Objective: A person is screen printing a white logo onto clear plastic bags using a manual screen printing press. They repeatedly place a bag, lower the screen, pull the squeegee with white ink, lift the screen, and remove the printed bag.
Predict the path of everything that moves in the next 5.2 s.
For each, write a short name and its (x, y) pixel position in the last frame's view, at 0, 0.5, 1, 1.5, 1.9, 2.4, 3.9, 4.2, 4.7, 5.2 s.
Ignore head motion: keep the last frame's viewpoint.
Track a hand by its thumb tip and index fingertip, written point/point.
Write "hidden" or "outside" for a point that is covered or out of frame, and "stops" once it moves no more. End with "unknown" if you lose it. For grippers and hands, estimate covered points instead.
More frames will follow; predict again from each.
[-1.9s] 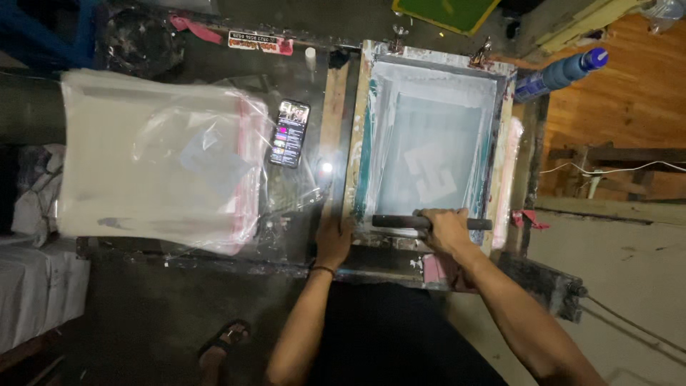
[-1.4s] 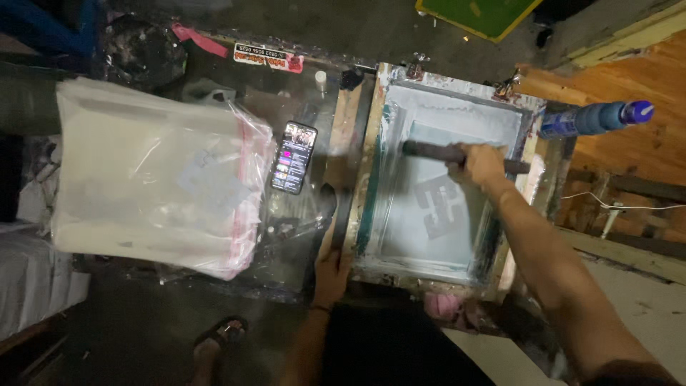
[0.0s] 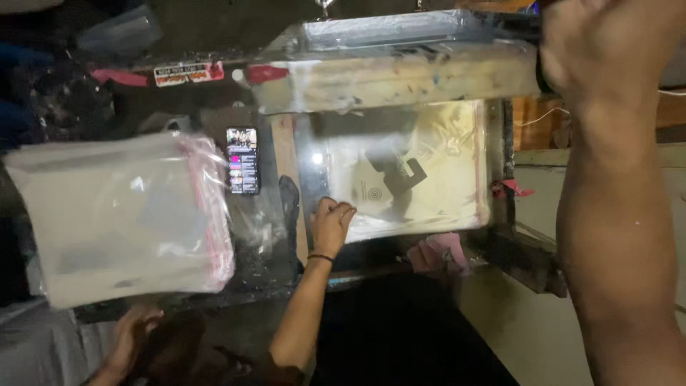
dark-handled squeegee: hidden hidden (460, 122) (400, 96) (373, 160) (409, 225) (472, 28) outside outside (436, 137)
hinged wooden printing screen: (413, 59) (413, 52) (379, 149) (389, 148) (392, 148) (382, 156) (390, 93) (411, 41) (388, 91) (366, 153)
clear plastic bag: (402, 172) (314, 187) (168, 243) (136, 344) hidden hidden hidden hidden hidden hidden
clear plastic bag: hidden (414, 181) (414, 181) hidden hidden hidden (397, 187) (400, 167) (185, 232) (126, 256)
left hand: (353, 211)/(353, 209) (253, 230)/(257, 224) (235, 255)/(224, 231) (315, 236)/(318, 250) (317, 237)/(317, 250) (311, 236)/(320, 249) (346, 209)/(339, 216) (338, 216)/(341, 208) (141, 304)/(136, 281) (266, 250)/(281, 227)
right hand: (608, 24)/(609, 24) (605, 8)/(611, 20) (501, 162)/(501, 102) (402, 96)/(389, 88) (369, 163)/(366, 159) (404, 238)/(401, 224) (499, 63)/outside outside/(537, 10) (486, 25)/outside (454, 162)/(433, 114)

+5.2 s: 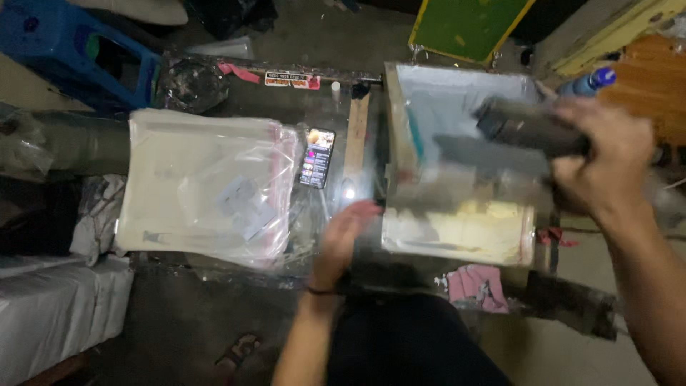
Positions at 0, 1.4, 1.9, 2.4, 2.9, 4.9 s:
dark-handled squeegee: (552, 131) (456, 203) (460, 190) (539, 164) hidden hidden
hinged wooden printing screen: (482, 139) (454, 159) (455, 165) (497, 141) (481, 87) (504, 74)
clear plastic bag: (459, 231) (459, 231) (459, 231) (459, 231) (485, 144) (318, 211)
left hand: (357, 218)/(371, 203) (372, 226)/(369, 238) (368, 228)/(371, 232) (416, 224)/(400, 220) (421, 212)/(415, 211) (238, 247)/(236, 225)
right hand: (564, 153)/(553, 112) (452, 211)/(450, 205) (454, 199)/(455, 187) (543, 184)/(545, 145) (639, 88)/(634, 105) (616, 51)/(639, 45)

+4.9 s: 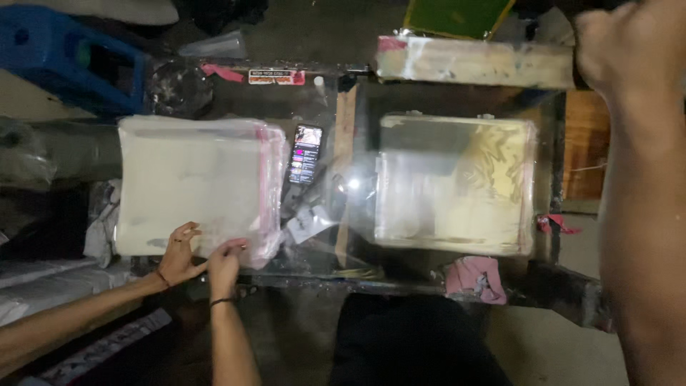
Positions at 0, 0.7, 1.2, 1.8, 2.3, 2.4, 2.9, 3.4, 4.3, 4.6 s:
dark-handled squeegee: hidden (468, 122) (440, 180) (443, 184) (440, 176) (446, 198) (499, 114) (503, 93) (510, 55) (476, 113)
hinged wooden printing screen: (477, 61) (437, 151) (434, 155) (436, 152) (437, 153) (437, 157) (459, 111) (452, 64) (434, 104) (435, 142)
clear plastic bag: (300, 214) (204, 292) hidden hidden hidden hidden hidden hidden hidden hidden
clear plastic bag: (456, 186) (456, 186) (456, 186) (456, 186) (456, 186) (456, 186) (456, 186) (453, 141) (212, 196) (212, 196)
left hand: (226, 254)/(222, 233) (354, 222)/(351, 240) (351, 223)/(355, 230) (354, 229)/(350, 242) (344, 223)/(352, 233) (344, 223)/(343, 232) (383, 216)/(382, 212) (399, 209)/(398, 203) (178, 249)/(166, 245) (337, 218)/(337, 213)
right hand: (596, 27)/(619, 20) (461, 131)/(455, 120) (435, 184)/(433, 179) (432, 192)/(433, 179) (433, 186)/(431, 173) (436, 210)/(432, 190) (506, 139)/(511, 95) (583, 42)/(579, 66) (526, 101)/(517, 38) (488, 133)/(473, 97)

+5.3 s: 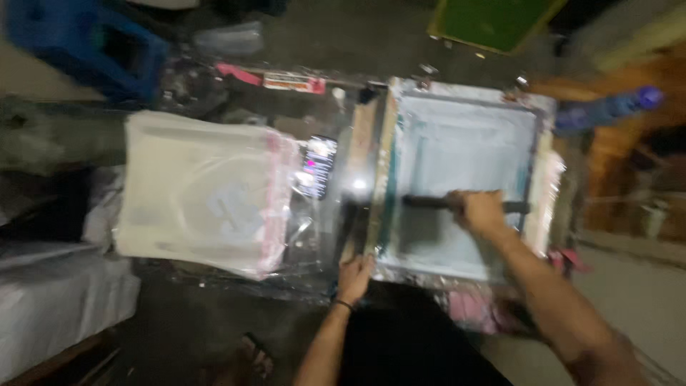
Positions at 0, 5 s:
left hand: (371, 254)/(367, 267) (373, 180)/(369, 158)

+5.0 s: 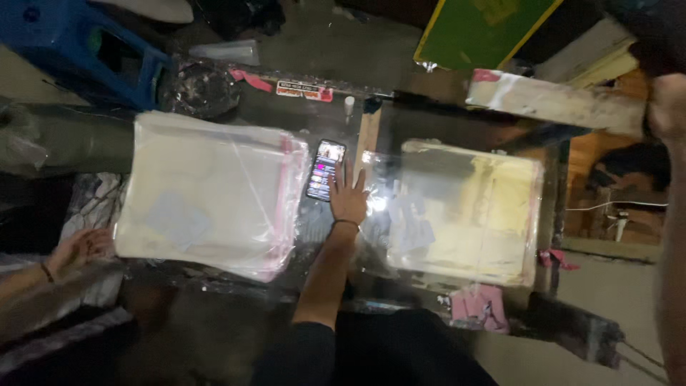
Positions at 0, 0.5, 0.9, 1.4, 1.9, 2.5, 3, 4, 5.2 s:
dark-handled squeegee: hidden hidden hidden (556, 133) (473, 123) (470, 131) (470, 147) (461, 172) (620, 86)
hinged wooden printing screen: hidden (498, 73) (497, 117) (494, 182) (453, 191) (451, 190) (456, 190) (454, 184) (578, 122)
clear plastic bag: (413, 220) (308, 207) (232, 218) (248, 200) (248, 200) (248, 200) hidden hidden hidden
clear plastic bag: (472, 212) (472, 212) (472, 212) hidden hidden hidden hidden hidden (459, 230)
left hand: (368, 191)/(363, 170) (256, 226)/(252, 214) (184, 240)/(196, 241) (378, 256)/(382, 237) (372, 249)/(368, 265) (373, 250)/(372, 262) (372, 250)/(369, 263) (371, 255)/(366, 264) (402, 179)/(404, 170)

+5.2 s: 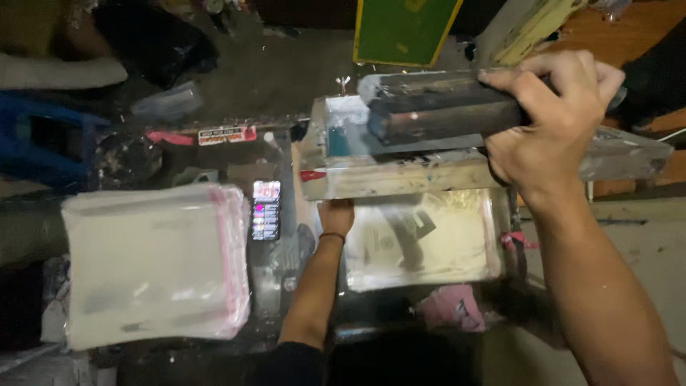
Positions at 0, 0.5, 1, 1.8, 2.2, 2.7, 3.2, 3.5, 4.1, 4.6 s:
dark-handled squeegee: (477, 105) (487, 46) (480, 71) (415, 170) (409, 216) (422, 258) (411, 181) (424, 250) (475, 114) (487, 14)
hinged wooden printing screen: (450, 148) (464, 121) (407, 147) (402, 200) (402, 198) (401, 200) (406, 190) (402, 200) (429, 147) (407, 94)
clear plastic bag: (420, 236) (413, 228) (219, 271) (196, 266) stops
clear plastic bag: hidden hidden (416, 234) (416, 234) (416, 234) (416, 234) (416, 234) (416, 234) (416, 234) (416, 206)
left hand: (351, 199)/(352, 189) (330, 212)/(335, 203) (151, 335)/(154, 325) (336, 287)/(340, 293) (336, 282)/(337, 286) (331, 279)/(331, 276) (333, 280)/(336, 292) (325, 276)/(326, 271) (352, 198)/(352, 204) (387, 189)/(394, 185)
right hand: (499, 96)/(489, 76) (523, 61)/(511, 50) (481, 84)/(498, 77) (410, 176)/(410, 171) (403, 220)/(399, 209) (412, 266)/(408, 247) (401, 195)/(398, 174) (414, 259)/(408, 241) (479, 116)/(484, 95) outside

